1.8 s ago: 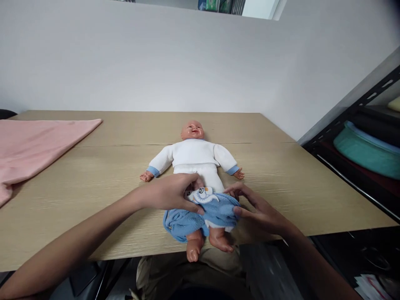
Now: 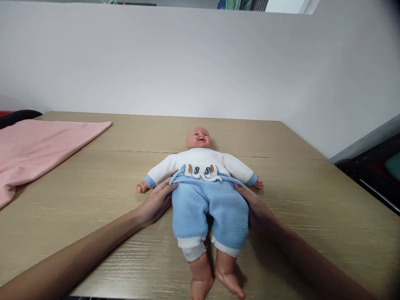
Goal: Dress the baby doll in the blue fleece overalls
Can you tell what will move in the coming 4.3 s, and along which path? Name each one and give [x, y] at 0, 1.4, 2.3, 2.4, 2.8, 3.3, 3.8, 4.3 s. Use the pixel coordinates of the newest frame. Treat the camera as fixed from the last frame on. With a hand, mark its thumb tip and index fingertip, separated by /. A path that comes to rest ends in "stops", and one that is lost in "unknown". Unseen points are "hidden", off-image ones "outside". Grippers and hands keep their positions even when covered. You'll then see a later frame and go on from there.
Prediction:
blue fleece overalls: [209, 203] [207, 194] [207, 190] [206, 190] [206, 190] [202, 186] stops
left hand: [182, 183]/[188, 179] [183, 167]/[186, 168] [178, 158]/[179, 160] [176, 158]/[177, 161] [180, 162]/[179, 165] [179, 163]/[180, 164] [169, 153]/[171, 158] [173, 148]/[174, 152]
right hand: [233, 183]/[226, 181] [230, 173]/[228, 176] [235, 168]/[236, 169] [236, 167]/[239, 167] [179, 142]/[177, 144] [177, 147]/[166, 143] [184, 153]/[173, 155] [185, 150]/[185, 152]

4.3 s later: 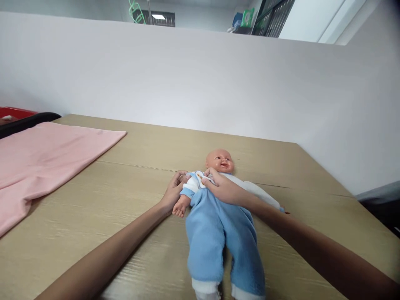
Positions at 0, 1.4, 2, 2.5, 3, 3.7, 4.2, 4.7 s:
blue fleece overalls: [223, 227] [231, 225] [230, 225] [229, 226] [232, 227] [230, 231] [231, 230] [228, 229]
left hand: [191, 176]/[189, 178] [207, 175]/[201, 173] [194, 193]/[195, 181] [249, 195]/[249, 190] [265, 205]/[265, 203] [249, 183]/[248, 182] [243, 176]/[246, 173] [232, 173]/[233, 174]
right hand: [203, 179]/[202, 180] [220, 176]/[224, 178] [250, 190]/[250, 190] [273, 213]/[271, 203] [255, 192]/[264, 184] [256, 188]/[251, 192] unknown

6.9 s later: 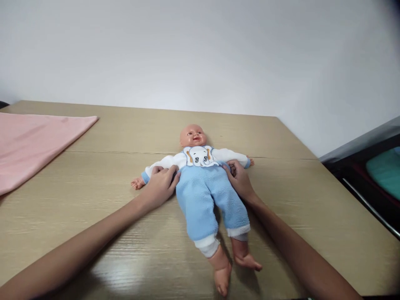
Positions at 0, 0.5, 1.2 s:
left hand: [180, 173]/[178, 177] [230, 166]/[225, 154] [227, 138]/[221, 128]
right hand: [224, 165]/[226, 167] [229, 186]/[230, 185] [225, 183]/[221, 173]

